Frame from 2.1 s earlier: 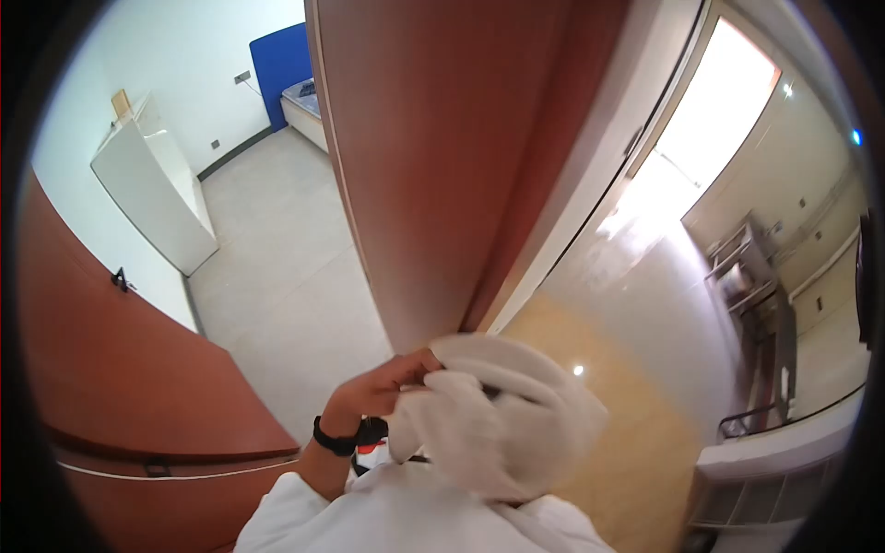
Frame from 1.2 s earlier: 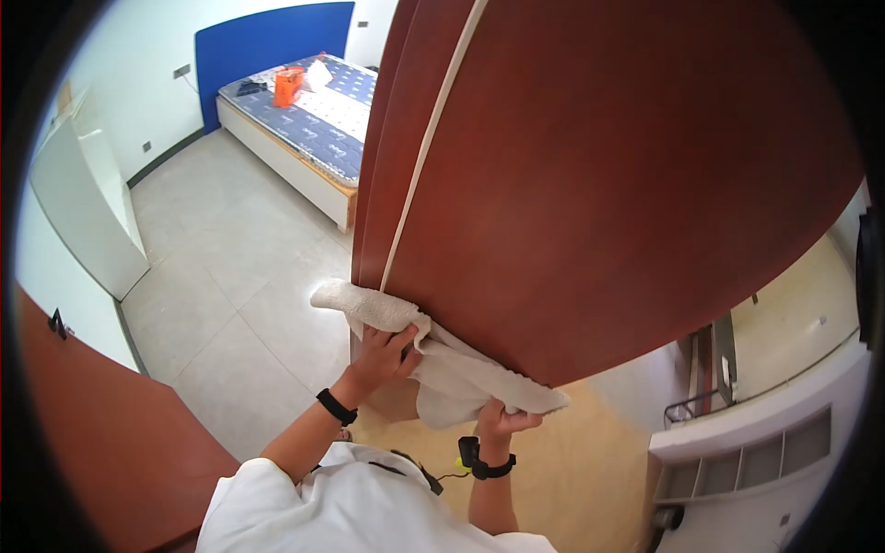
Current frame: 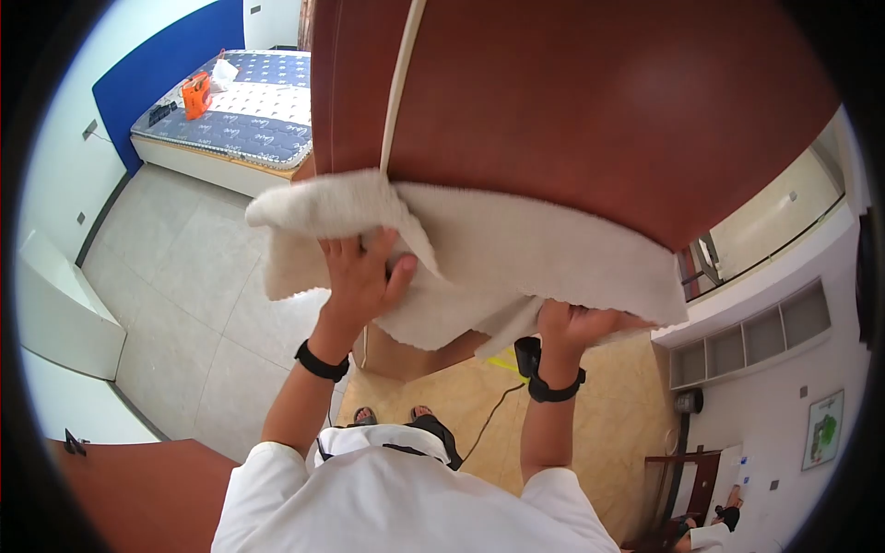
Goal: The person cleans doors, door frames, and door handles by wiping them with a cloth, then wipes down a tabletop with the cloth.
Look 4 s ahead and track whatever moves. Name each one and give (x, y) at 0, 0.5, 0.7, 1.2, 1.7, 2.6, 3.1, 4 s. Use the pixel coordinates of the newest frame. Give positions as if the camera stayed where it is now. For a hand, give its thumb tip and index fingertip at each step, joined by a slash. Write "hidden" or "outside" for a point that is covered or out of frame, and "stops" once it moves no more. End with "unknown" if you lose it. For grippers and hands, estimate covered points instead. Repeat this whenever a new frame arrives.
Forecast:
off-white cleaning cloth: (467, 263) (467, 296) (473, 283) (460, 307) (414, 345) (456, 346) (399, 542) outside
left hand: (404, 250)/(386, 209) (387, 289)/(375, 269) (394, 263)/(361, 253) (390, 303)/(378, 275) (385, 333)/(372, 310) (485, 378)/(471, 362) (410, 519)/(399, 528) outside
right hand: (553, 272)/(605, 255) (528, 305)/(574, 286) (565, 286)/(625, 270) (565, 312)/(600, 279) (506, 337)/(518, 346) (486, 328)/(509, 302) outside/(357, 539) unknown

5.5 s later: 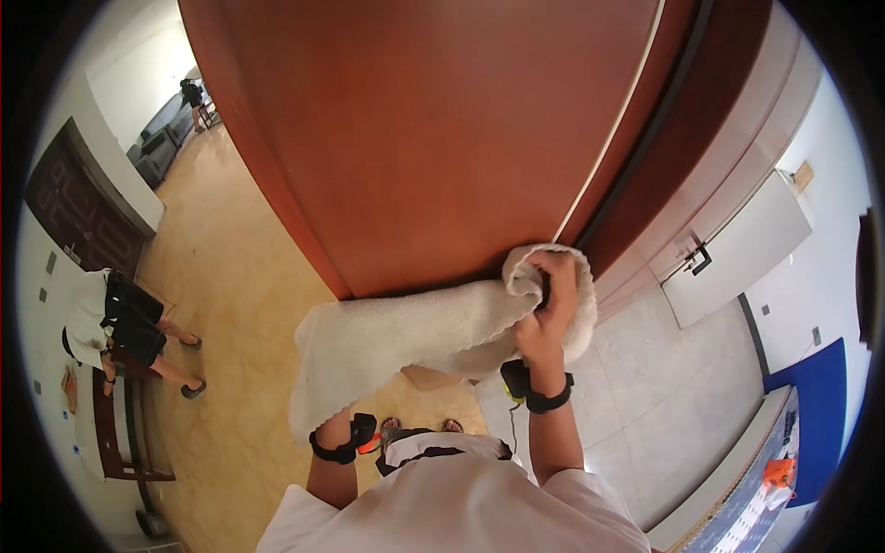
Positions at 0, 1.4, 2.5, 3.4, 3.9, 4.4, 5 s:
off-white cleaning cloth: (429, 335) (420, 373) (408, 360) (426, 345) (421, 359) (395, 357) (364, 334)
left hand: (354, 384)/(346, 365) (393, 383)/(385, 358) (403, 370)/(387, 341) (398, 362)/(402, 346) (384, 348)/(390, 343) (382, 378)/(377, 347) (394, 376)/(365, 320)
right hand: (512, 291)/(526, 260) (448, 452)/(434, 438) (445, 367)/(433, 352) (456, 360)/(452, 344) (423, 355)/(441, 335) (404, 346)/(408, 338) (388, 339)/(403, 310)

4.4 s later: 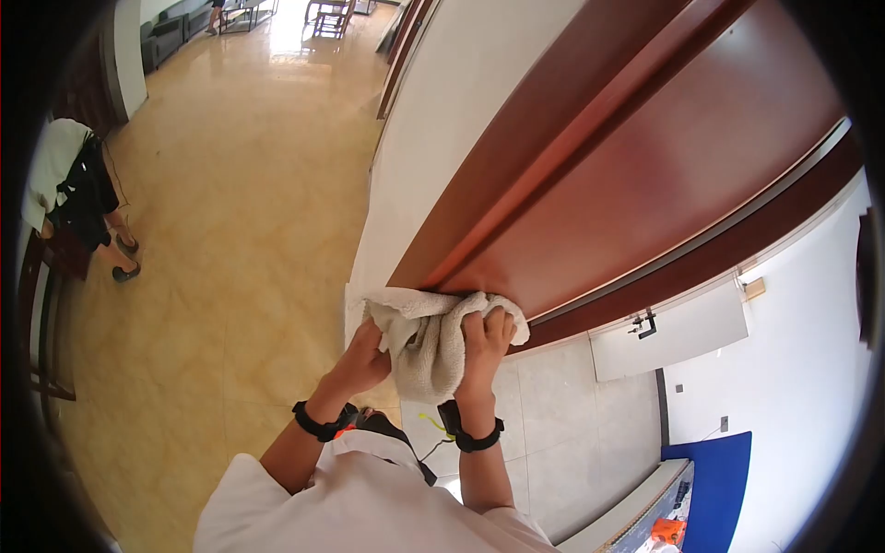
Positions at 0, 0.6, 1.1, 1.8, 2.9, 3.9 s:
off-white cleaning cloth: (434, 337) (434, 307) (413, 325) (401, 338) (439, 322) (437, 331)
left hand: (406, 355)/(410, 322) (448, 357)/(444, 293) (405, 329)/(402, 298) (386, 281)/(379, 309) (411, 344)/(416, 307) (386, 317)/(395, 301)
right hand: (454, 329)/(461, 322) (460, 319)/(491, 294) (450, 348)/(452, 330) (456, 329)/(469, 334) (439, 328)/(456, 330) (488, 344)/(479, 319)

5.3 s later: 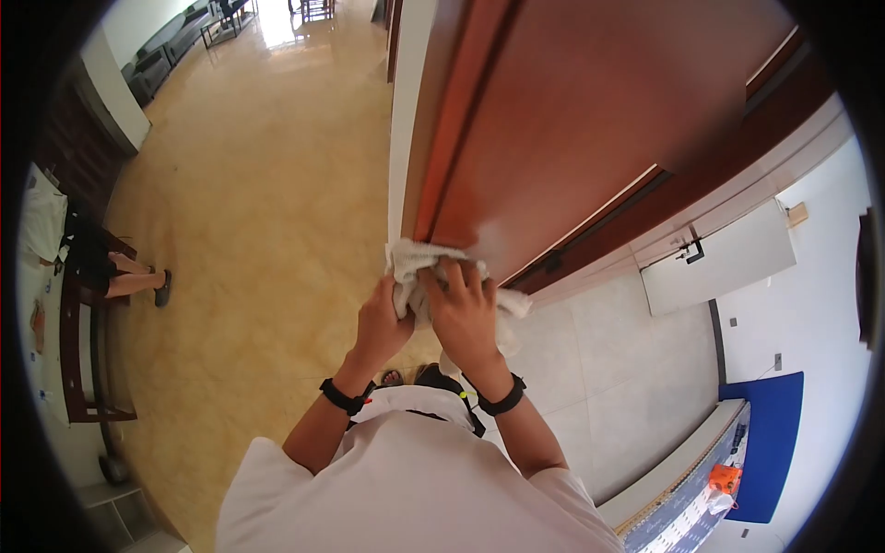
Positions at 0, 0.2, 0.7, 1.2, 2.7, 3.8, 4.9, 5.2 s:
off-white cleaning cloth: (436, 274) (425, 303) (543, 135) (480, 259) (643, 278) (597, 240) (467, 245) (446, 257)
left hand: (405, 310)/(397, 272) (402, 332)/(400, 297) (443, 160)/(487, 123) (410, 285)/(417, 256) outside/(811, 439) (620, 328)/(626, 268) (432, 293)/(448, 260) (412, 303)/(422, 264)
right hand: (440, 296)/(430, 271) (436, 311)/(424, 294) (606, 145)/(612, 109) (504, 261)/(508, 253) (639, 287)/(660, 265) (575, 258)/(584, 221) (452, 268)/(485, 223) (428, 269)/(480, 223)

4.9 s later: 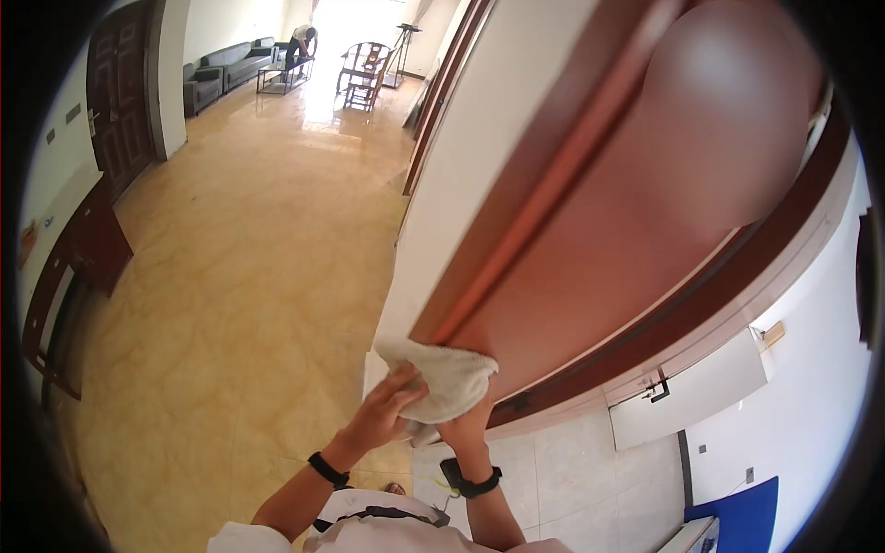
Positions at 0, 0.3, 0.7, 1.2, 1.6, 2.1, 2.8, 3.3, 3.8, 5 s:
off-white cleaning cloth: (442, 379) (424, 385) (388, 390) (357, 280) (348, 253) (338, 194) (373, 160) (409, 124) (444, 108) (432, 105)
left hand: (406, 411)/(425, 388) (387, 416)/(404, 387) (369, 407)/(383, 372) (345, 295)/(357, 256) (332, 245)/(350, 229) (322, 184)/(343, 182) (365, 164)/(371, 165) (405, 126)/(409, 125) (441, 109)/(446, 107) (423, 104)/(426, 102)
right hand: (427, 395)/(461, 364) (407, 392)/(457, 364) (369, 407)/(402, 380) (349, 304)/(375, 273) (346, 275)/(361, 265) (355, 200)/(370, 201) (381, 151)/(394, 144) (401, 126)/(416, 120) (430, 116)/(447, 111) (435, 109)/(439, 105)

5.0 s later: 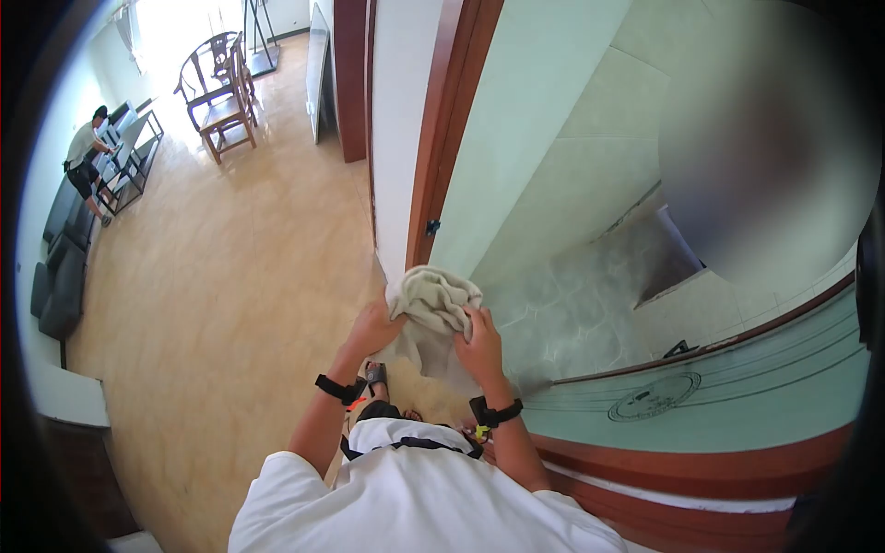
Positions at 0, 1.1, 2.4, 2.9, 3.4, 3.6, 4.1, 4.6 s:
off-white cleaning cloth: (436, 307) (430, 178) (425, 185) (424, 197) (423, 198) (400, 260) (336, 108) (345, 73)
left hand: (404, 311)/(402, 284) (417, 205)/(415, 166) (413, 195)/(404, 173) (411, 199)/(410, 165) (409, 210)/(428, 169) (386, 245)/(410, 234) (331, 116)/(330, 107) (319, 81)/(351, 93)
right hand: (462, 332)/(465, 306) (425, 184)/(447, 168) (432, 194)/(449, 175) (432, 210)/(448, 190) (436, 204)/(459, 194) (408, 252)/(426, 243) (329, 116)/(348, 90) (311, 99)/(324, 82)

